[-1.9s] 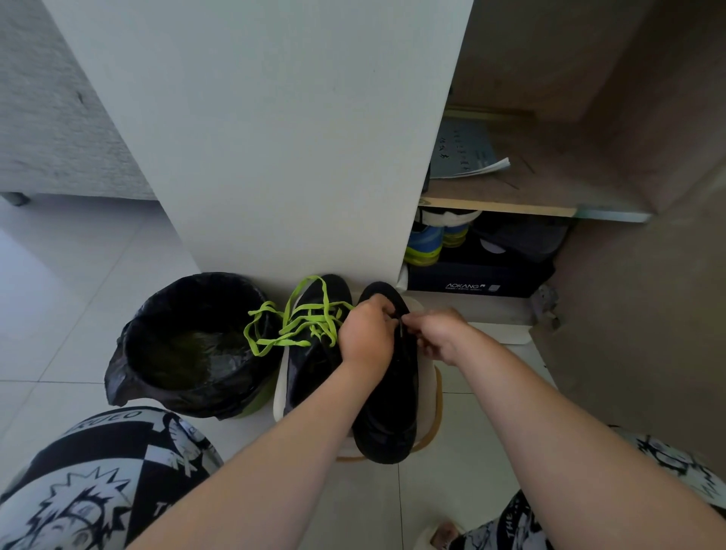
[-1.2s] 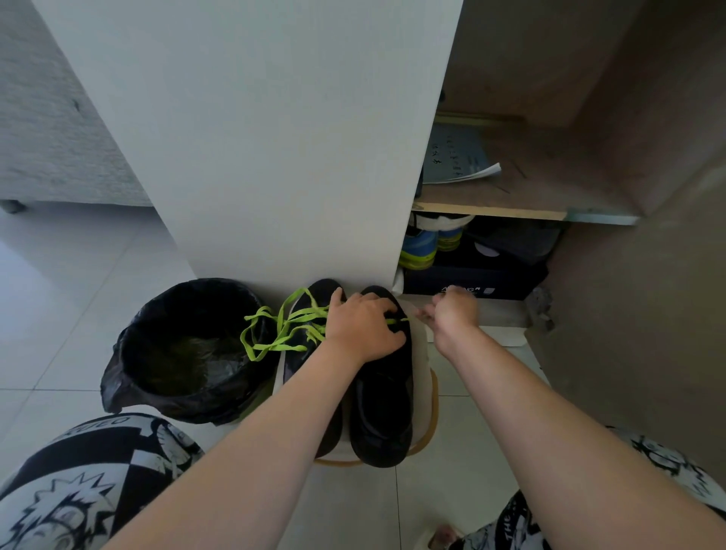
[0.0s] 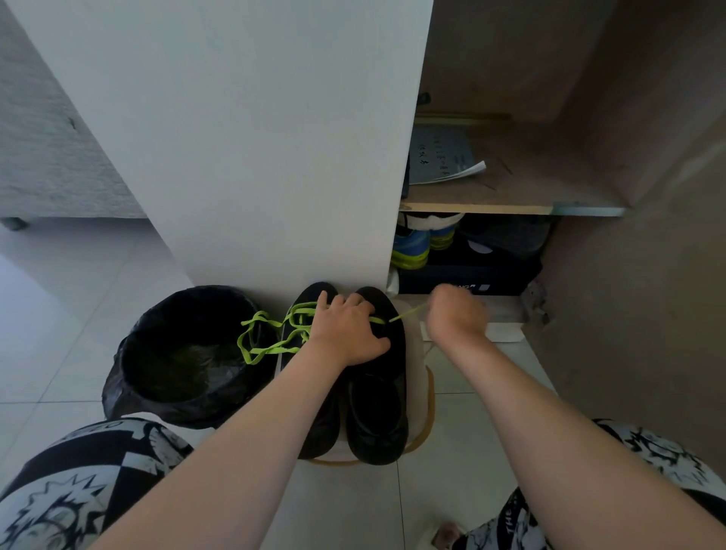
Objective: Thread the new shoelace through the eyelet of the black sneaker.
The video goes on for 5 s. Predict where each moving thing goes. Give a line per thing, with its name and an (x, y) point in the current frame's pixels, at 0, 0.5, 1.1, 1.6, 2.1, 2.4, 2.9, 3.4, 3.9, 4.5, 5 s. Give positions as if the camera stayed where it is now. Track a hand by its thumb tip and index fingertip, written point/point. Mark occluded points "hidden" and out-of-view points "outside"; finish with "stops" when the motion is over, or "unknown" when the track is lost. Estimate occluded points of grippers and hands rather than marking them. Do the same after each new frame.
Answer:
neon green shoelace: (297, 318) (358, 320) (373, 306) (373, 311) (366, 316) (360, 313) (366, 318) (353, 310) (357, 315) (356, 315) (346, 276)
left hand: (388, 338)/(372, 305) (328, 307)/(341, 296) (392, 337)/(358, 307) (368, 327)/(356, 327) (358, 324)/(347, 341) (349, 329)/(343, 340) (345, 316)/(359, 293) (321, 289)/(314, 315) (326, 275)/(322, 292) (322, 268)/(308, 288) (330, 199)/(362, 191)
right hand: (449, 308)/(436, 304) (396, 322)/(392, 322) (423, 320)/(407, 312) (404, 319)/(397, 315) (414, 323)/(404, 298) (448, 317)/(438, 307) (378, 327)/(378, 295) (391, 334)/(373, 302) (398, 315)/(393, 320) (428, 318)/(419, 319) (404, 250)/(374, 217)

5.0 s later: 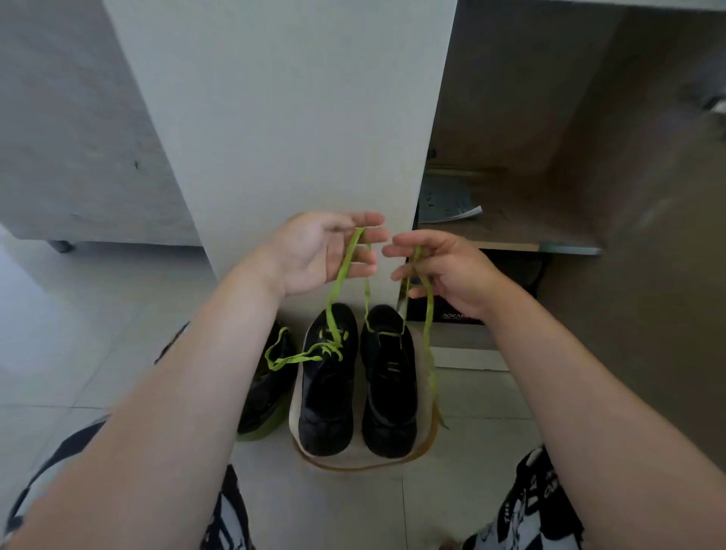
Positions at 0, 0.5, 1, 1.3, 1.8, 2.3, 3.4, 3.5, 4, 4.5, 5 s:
neon green shoelace: (369, 289) (411, 291) (431, 226) (448, 194) (480, 157) (482, 183) (361, 356) (364, 354) (383, 334) (377, 335) (374, 337)
left hand: (360, 230)/(384, 225) (377, 231)/(381, 227) (376, 127)/(393, 129) (368, 67)/(380, 74) outside outside (387, 323)/(372, 326) (391, 338)/(371, 332) (367, 336)/(369, 339) (375, 336)/(364, 341) (373, 334)/(368, 341)
right hand: (415, 271)/(392, 245) (424, 225)/(402, 217) (440, 182)/(402, 121) (466, 26)/(425, 106) outside/(458, 4) outside/(426, 21) (409, 303)/(395, 313) (400, 300)/(398, 315) (393, 326)/(386, 326) (389, 335)/(385, 344) (384, 339)/(384, 351)

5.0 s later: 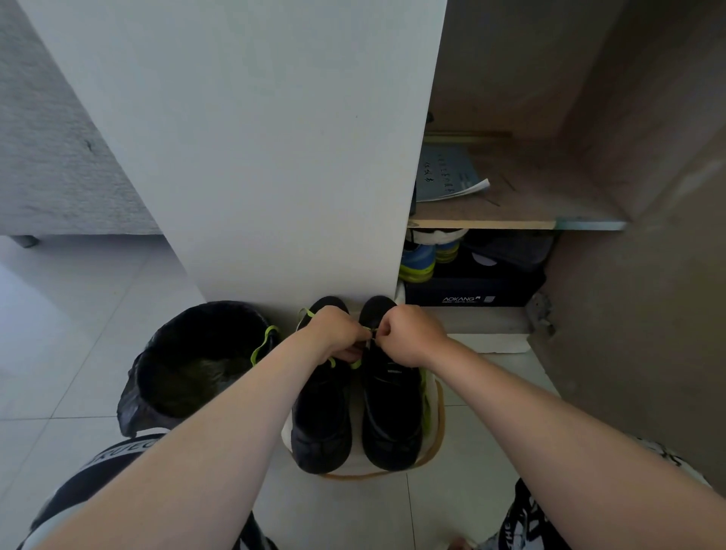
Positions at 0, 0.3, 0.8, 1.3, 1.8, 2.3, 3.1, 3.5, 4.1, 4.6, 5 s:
neon green shoelace: (371, 336) (366, 344) (353, 349) (344, 336) (344, 332) (347, 341) (338, 331) (337, 332) (342, 341) (341, 340) (344, 326)
left hand: (369, 332)/(364, 341) (368, 335)/(366, 342) (350, 334)/(343, 325) (310, 288)/(322, 281) (322, 270)/(317, 281) (341, 326)/(339, 316) (318, 263)/(306, 272) (324, 294)/(304, 306) (318, 309)/(318, 315) (323, 315)/(340, 310) (355, 285)/(338, 298)
right hand: (382, 337)/(383, 352) (378, 334)/(378, 348) (368, 351)/(362, 328) (362, 351)/(366, 332) (362, 352)/(366, 334) (360, 350)/(362, 332) (363, 350)/(362, 334) (360, 349)/(359, 328) (386, 306)/(371, 300) (361, 320)/(345, 323) (357, 272)/(362, 293)

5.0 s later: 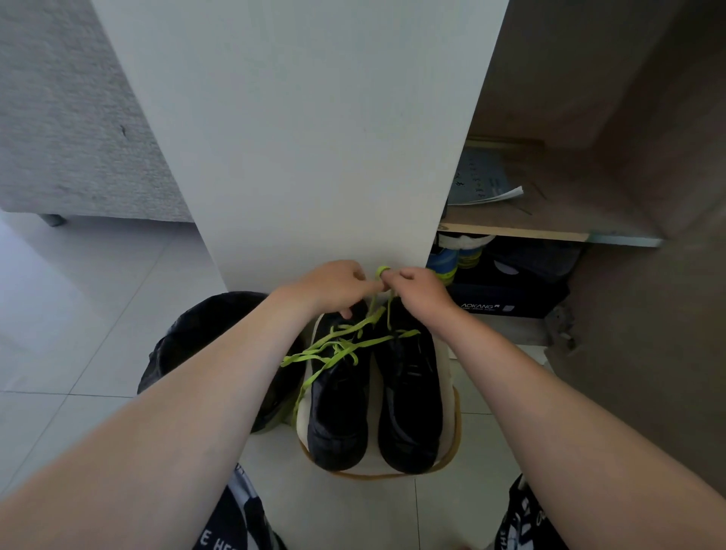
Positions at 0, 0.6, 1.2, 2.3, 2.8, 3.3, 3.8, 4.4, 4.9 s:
neon green shoelace: (369, 325) (378, 322) (378, 332) (396, 337) (336, 323) (336, 332) (339, 342) (415, 336) (427, 342)
left hand: (382, 285)/(364, 296) (374, 235)/(386, 241) (376, 277)/(377, 256) (407, 318)/(412, 323) (410, 329)/(411, 335) (414, 330)/(414, 330) (413, 338)/(413, 338) (417, 348)/(414, 311) (399, 341)/(427, 321)
right hand: (384, 272)/(388, 294) (388, 259)/(366, 273) (408, 298)/(392, 298) (434, 344)/(433, 348) (433, 343)/(427, 342) (434, 346)/(432, 345) (431, 347)/(431, 346) (452, 338)/(441, 333) (471, 294)/(462, 299)

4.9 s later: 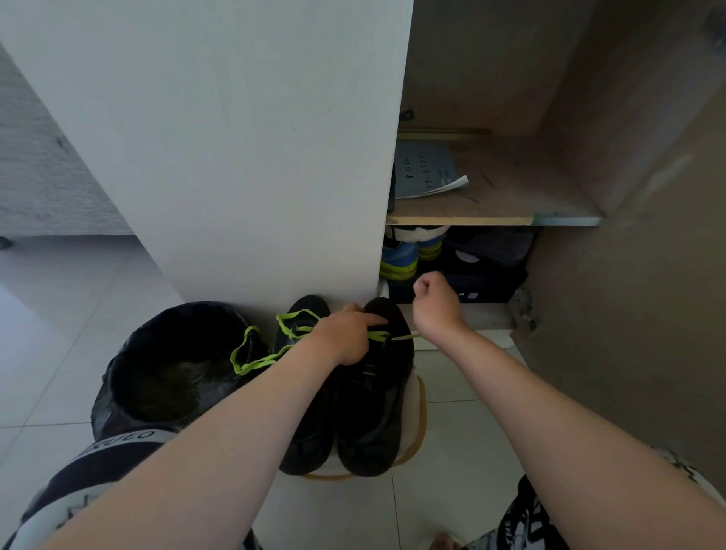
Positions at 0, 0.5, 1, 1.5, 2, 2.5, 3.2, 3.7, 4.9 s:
neon green shoelace: (386, 337) (395, 329) (416, 312) (410, 317) (420, 308) (397, 338) (382, 334) (375, 277) (363, 335)
left hand: (357, 338)/(386, 316) (384, 344)/(395, 334) (396, 361)/(390, 331) (391, 363)/(388, 333) (391, 363)/(382, 327) (392, 365)/(376, 323) (374, 309)/(386, 319) (343, 274)/(345, 292) (360, 266)/(347, 295)
right hand: (425, 286)/(417, 291) (390, 338)/(403, 346) (440, 281)/(441, 291) (456, 299)/(453, 299) (455, 285)/(461, 287) (411, 321)/(430, 321) (381, 284)/(382, 302) (410, 268)/(405, 273) (363, 287)/(355, 299)

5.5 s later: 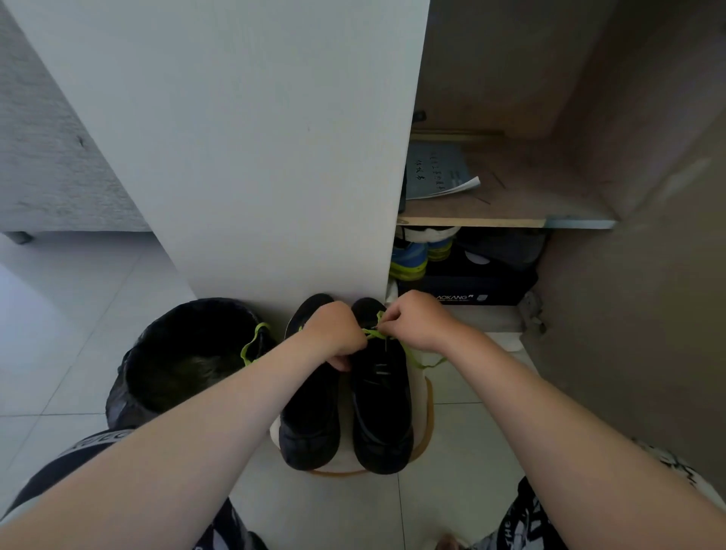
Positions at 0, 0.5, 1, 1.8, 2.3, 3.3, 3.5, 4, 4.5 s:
neon green shoelace: (375, 333) (361, 334) (360, 335) (359, 334) (343, 341) (339, 321) (334, 328) (332, 330) (350, 339)
left hand: (356, 342)/(350, 351) (355, 343)/(354, 351) (347, 348)/(351, 352) (352, 347)/(349, 352) (321, 325)/(325, 333) (296, 253)/(294, 258) (319, 265)/(321, 275) (287, 304)/(267, 312) (324, 340)/(310, 334)
right hand: (381, 325)/(378, 332) (372, 337)/(364, 340) (365, 344)/(364, 348) (367, 344)/(358, 341) (353, 353)/(355, 337) (356, 357)/(356, 334) (356, 357)/(355, 334) (355, 357)/(354, 334) (399, 321)/(374, 306)

